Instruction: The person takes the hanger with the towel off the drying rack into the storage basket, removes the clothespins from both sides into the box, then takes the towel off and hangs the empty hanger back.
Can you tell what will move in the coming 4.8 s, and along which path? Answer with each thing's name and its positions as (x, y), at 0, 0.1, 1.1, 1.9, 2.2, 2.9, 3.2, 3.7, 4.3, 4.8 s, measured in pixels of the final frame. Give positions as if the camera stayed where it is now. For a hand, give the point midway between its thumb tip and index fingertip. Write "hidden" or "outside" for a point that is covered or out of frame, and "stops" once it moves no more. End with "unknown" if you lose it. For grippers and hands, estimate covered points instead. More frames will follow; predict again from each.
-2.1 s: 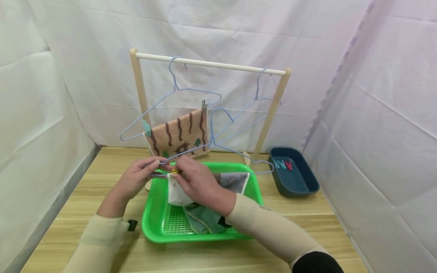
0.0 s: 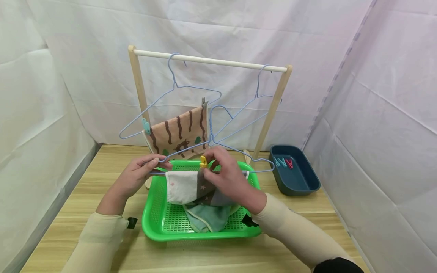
yellow clothespin: (203, 162) (210, 161) (275, 127) (280, 150) (279, 161) hidden hidden hidden (283, 173) (283, 173)
right hand: (202, 166) (208, 164) (274, 131) (281, 155) (283, 167) (284, 169) (283, 170) (284, 171) (279, 141) (252, 145)

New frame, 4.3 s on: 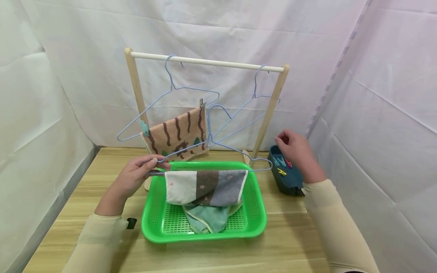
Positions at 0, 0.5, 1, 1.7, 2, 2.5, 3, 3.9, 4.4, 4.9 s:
white, brown and grey star towel: (206, 187) (206, 187) (204, 188) (203, 188) (203, 187) (203, 187) (203, 185) (203, 177) (204, 175) (206, 173)
right hand: (277, 140) (250, 145) (206, 175) (203, 177) (203, 176) (204, 174) (204, 172) (207, 159) (211, 152) (215, 147)

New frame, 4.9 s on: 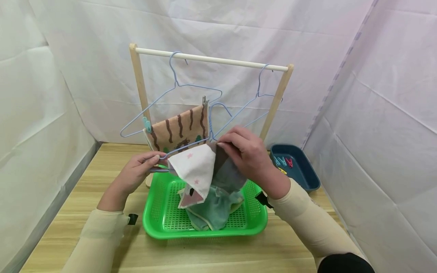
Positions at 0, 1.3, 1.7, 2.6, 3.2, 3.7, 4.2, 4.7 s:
blue wire hanger: (211, 140) (211, 139) (211, 139) (210, 138) (209, 138) (210, 138) (209, 138) (200, 131)
white, brown and grey star towel: (209, 171) (215, 168) (215, 176) (207, 191) (209, 202) stops
left hand: (161, 159) (162, 160) (162, 160) (162, 158) (162, 158) (162, 158) (161, 158) (147, 154)
right hand: (219, 145) (232, 130) (229, 134) (207, 165) (209, 186) (214, 205) (213, 205) (216, 198)

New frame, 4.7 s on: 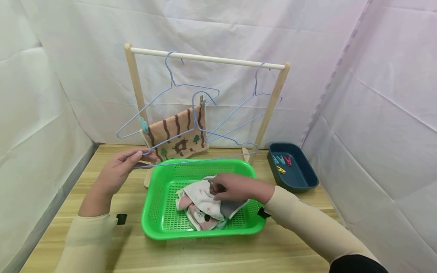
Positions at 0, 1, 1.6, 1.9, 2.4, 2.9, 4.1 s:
blue wire hanger: (197, 131) (165, 98) (188, 82) (205, 85) (216, 94) stops
left hand: (145, 154) (115, 134) (141, 114) (158, 111) (170, 117) (172, 119) (148, 119)

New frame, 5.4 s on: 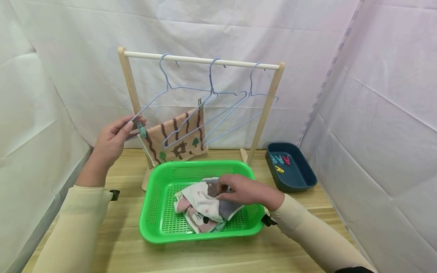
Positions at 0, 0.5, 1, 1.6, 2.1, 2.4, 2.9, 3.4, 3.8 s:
blue wire hanger: (169, 90) (169, 90) (158, 81) (143, 77) (121, 77) (129, 86) (132, 94) (149, 106) (163, 111)
beige towel with brown stripes: (175, 135) (173, 137) (171, 134) (165, 135) (155, 138) (158, 143) (161, 151) (170, 167) (181, 176)
grey clothespin: (200, 103) (199, 105) (197, 97) (191, 94) (183, 96) (191, 109) (197, 121) (209, 141) (220, 150)
teal clothespin: (142, 130) (139, 130) (132, 127) (117, 129) (98, 136) (100, 141) (98, 146) (108, 153) (120, 155)
left hand: (134, 120) (131, 118) (120, 114) (103, 117) (79, 123) (81, 127) (84, 131) (97, 137) (111, 138)

